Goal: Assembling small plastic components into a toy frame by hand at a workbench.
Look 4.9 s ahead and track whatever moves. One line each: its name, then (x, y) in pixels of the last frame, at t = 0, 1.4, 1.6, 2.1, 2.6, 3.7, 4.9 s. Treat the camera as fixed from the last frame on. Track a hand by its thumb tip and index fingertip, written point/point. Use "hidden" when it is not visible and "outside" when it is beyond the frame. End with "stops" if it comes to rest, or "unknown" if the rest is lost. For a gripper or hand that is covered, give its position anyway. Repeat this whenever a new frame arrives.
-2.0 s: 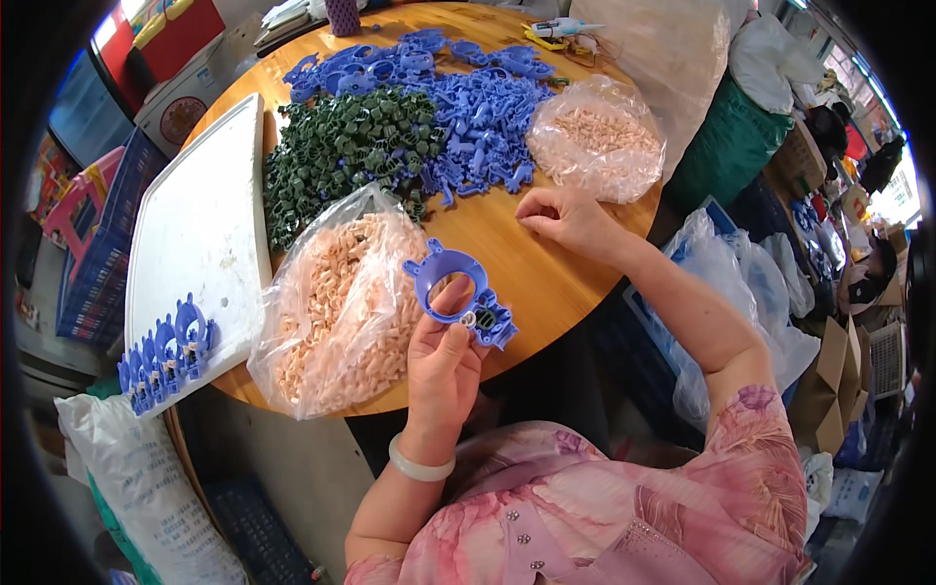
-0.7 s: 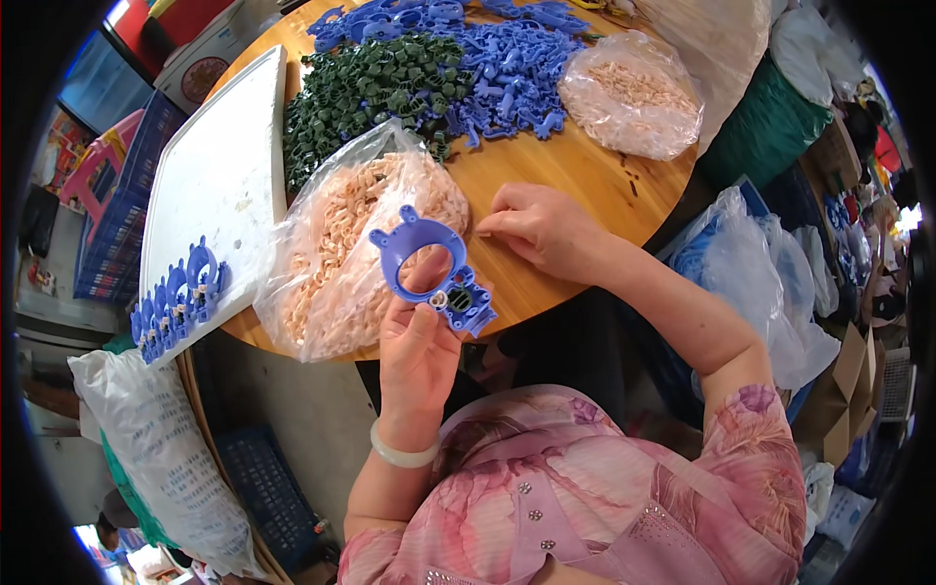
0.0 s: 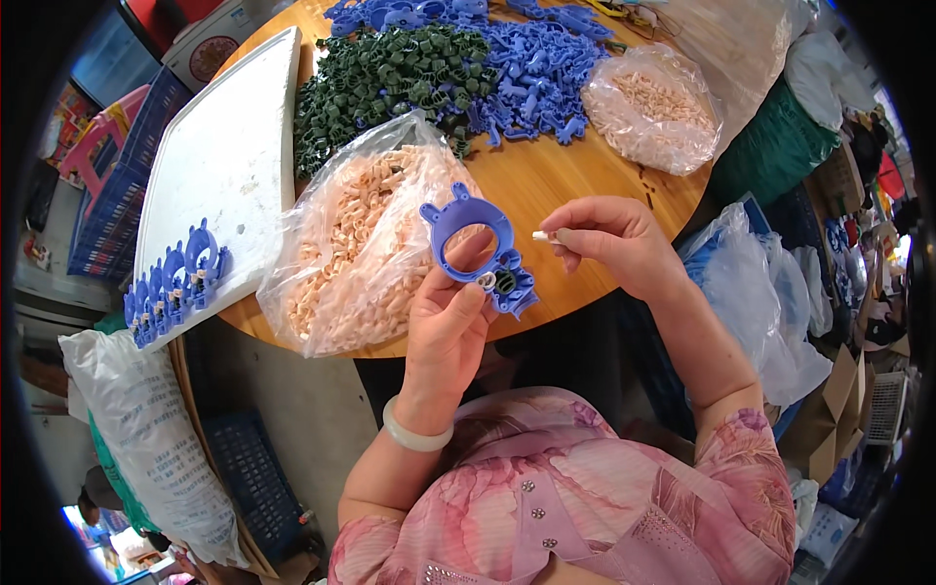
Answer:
blue bunny-eared toy frame: (478, 253) (501, 265) (507, 267) (508, 271) (509, 270) (551, 237) (533, 240)
small peach plastic peg: (541, 235) (529, 255) (530, 261) (526, 268) hidden hidden hidden
left hand: (470, 280)/(478, 233) (524, 305)/(491, 235) (529, 309)/(492, 236) (529, 314)/(492, 239) (533, 314)/(495, 240) (551, 326)/(571, 285) (499, 251)/(500, 224)
right hand: (561, 243)/(545, 231) (544, 267)/(557, 264) (542, 271)/(556, 265) (538, 277)/(545, 269) (542, 277)/(547, 270) (554, 209)/(549, 205) (562, 213)/(559, 207)

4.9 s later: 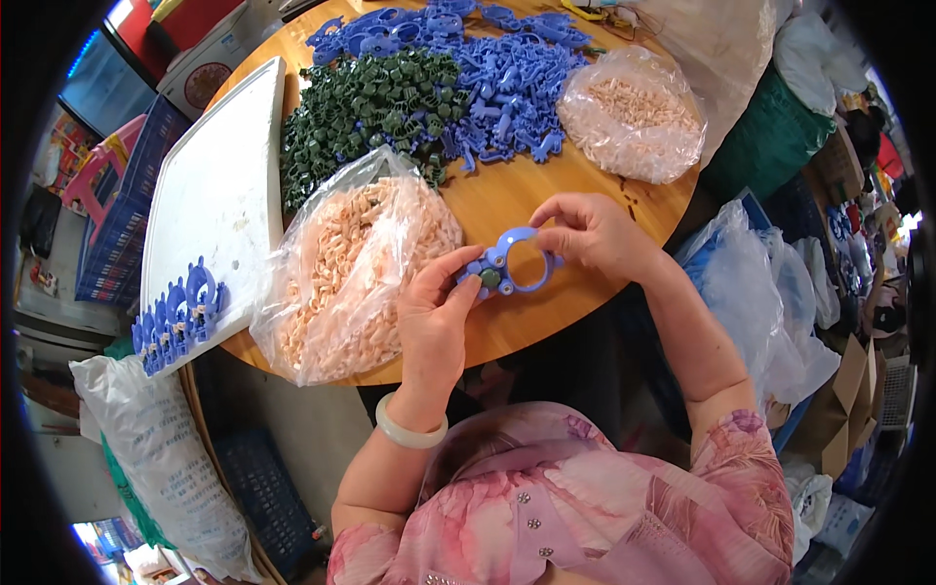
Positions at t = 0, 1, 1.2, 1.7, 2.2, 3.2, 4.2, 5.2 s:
blue toy arm piece: hidden (558, 201) (559, 206) (575, 206) (580, 223) (506, 253) stops
right hand: (540, 234)/(538, 227) (577, 194)/(565, 181) (582, 204)/(570, 188) (584, 214)/(580, 203) (589, 229)/(574, 212) (524, 249)/(519, 244) (523, 242)/(519, 237) (528, 259)/(512, 244)

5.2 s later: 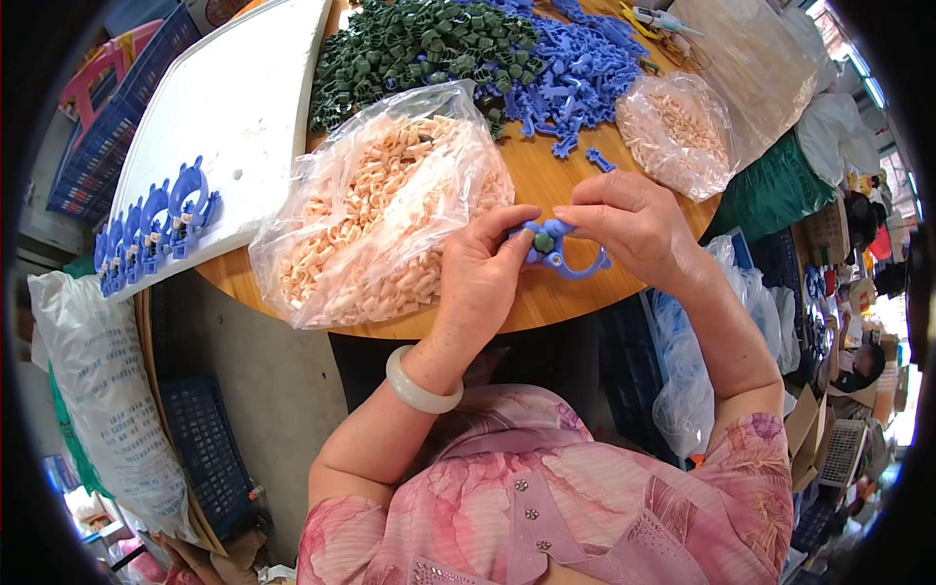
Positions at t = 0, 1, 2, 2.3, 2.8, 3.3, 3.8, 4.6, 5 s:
blue toy arm piece: (557, 227) (568, 222) (564, 215) stops
blue toy arm piece: (600, 159) (600, 159) (623, 231) (624, 238) (617, 234) (577, 241) (576, 248) stops
right hand: (580, 235)/(572, 216) (604, 172)/(601, 155) (627, 227)/(624, 215) (633, 238)/(634, 222) (627, 240)/(624, 224) (590, 253)/(587, 238) (585, 263)/(591, 247) (578, 270)/(580, 246) (573, 270)/(575, 247)

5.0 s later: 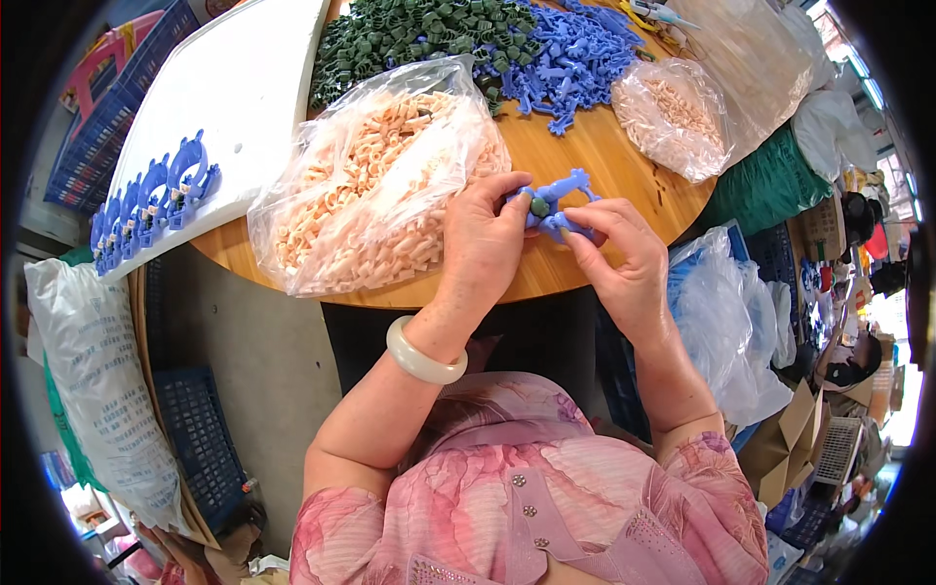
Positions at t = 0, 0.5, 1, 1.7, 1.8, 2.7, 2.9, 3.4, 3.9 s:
blue bunny-eared toy frame: (556, 209) (555, 212) (555, 213) (555, 212) (554, 212) (562, 207) (572, 203) (586, 188) (395, 82)
blue toy arm piece: (565, 186) (569, 192) (569, 191) (569, 191) (568, 190) (578, 197) (594, 208) hidden hidden
blue toy arm piece: (569, 224) (561, 227) (564, 227) (569, 231) (569, 233) (568, 245) (574, 241) (603, 221) hidden
left hand: (525, 194)/(529, 178) (526, 196)/(531, 184) (521, 195)/(525, 180) (523, 196)/(528, 180) (525, 196)/(529, 179) (525, 202)/(533, 177) (538, 205)/(550, 171) (551, 211)/(564, 162) (360, 141)/(339, 77)
right hand: (570, 240)/(572, 217) (570, 240)/(568, 223) (569, 240)/(569, 222) (568, 245)/(574, 218) (570, 247)/(574, 217) (596, 219)/(598, 191) (598, 216)/(599, 184) (614, 206)/(632, 180) (596, 185)/(591, 155)

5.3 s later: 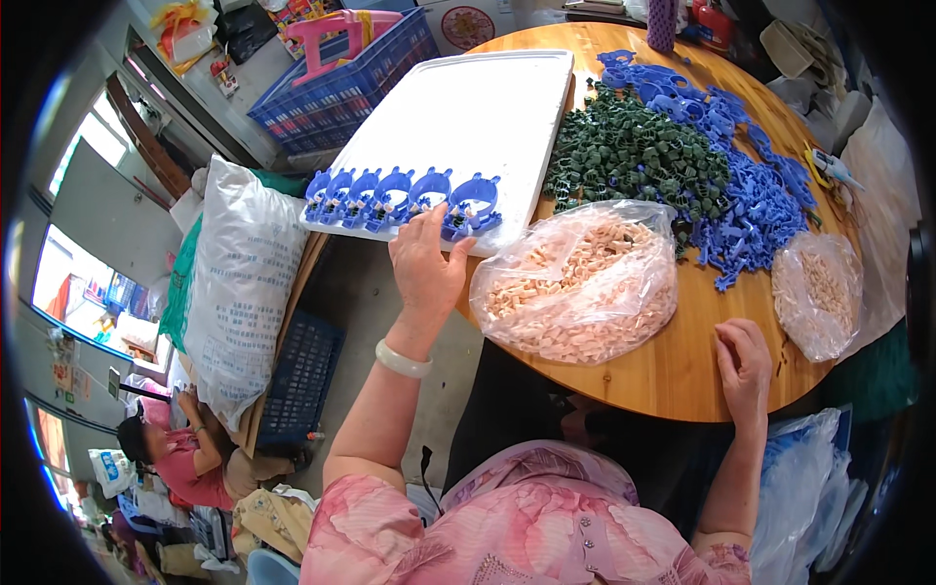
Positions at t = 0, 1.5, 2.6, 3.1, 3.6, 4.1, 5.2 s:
blue bunny-eared toy frame: hidden hidden (721, 289) (674, 323) (669, 317) stops
small dark green plastic piece: hidden hidden hidden (723, 264) (719, 279) (698, 333) (704, 328)
left hand: (465, 241)/(442, 207) (654, 388)/(670, 370) (675, 341)/(689, 291) (666, 353)/(674, 321) (655, 340)/(672, 316) stops
right hand: (725, 343)/(725, 331) (730, 165)/(727, 157) (746, 267)/(735, 261) (733, 284)/(729, 271) (724, 287)/(723, 276) (710, 347)/(712, 342) (705, 346)/(709, 338)

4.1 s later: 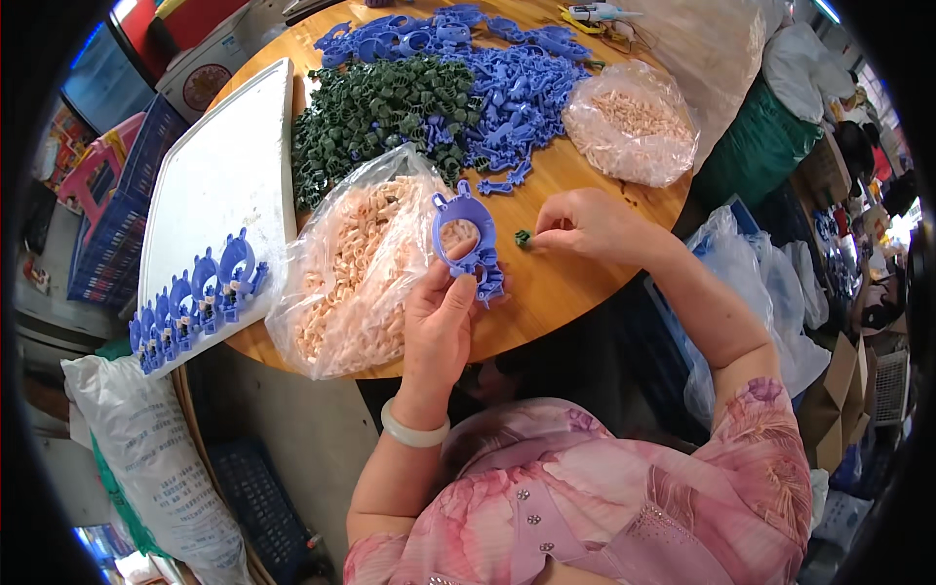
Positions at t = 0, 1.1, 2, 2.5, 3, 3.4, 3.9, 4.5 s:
blue bunny-eared toy frame: (468, 246) (465, 248) (461, 253) (465, 257) (478, 263) (468, 255) (474, 253) (460, 318)
small dark green plastic piece: (522, 238) (523, 231) (488, 280) (490, 287) (487, 289) (490, 284) (491, 285) (478, 349)
left hand: (467, 276)/(474, 240) (472, 279)/(476, 239) (486, 302)/(469, 245) (491, 307)/(473, 246) (495, 311)/(479, 251) (479, 300)/(480, 248) (475, 301)/(487, 252) (467, 369)/(482, 303)
right hand: (543, 244)/(544, 236) (535, 247)/(533, 237) (516, 305)/(503, 290) (515, 305)/(504, 288) (517, 305)/(498, 286) (514, 312)/(500, 292) (522, 284)/(505, 263) (362, 248)/(356, 245)

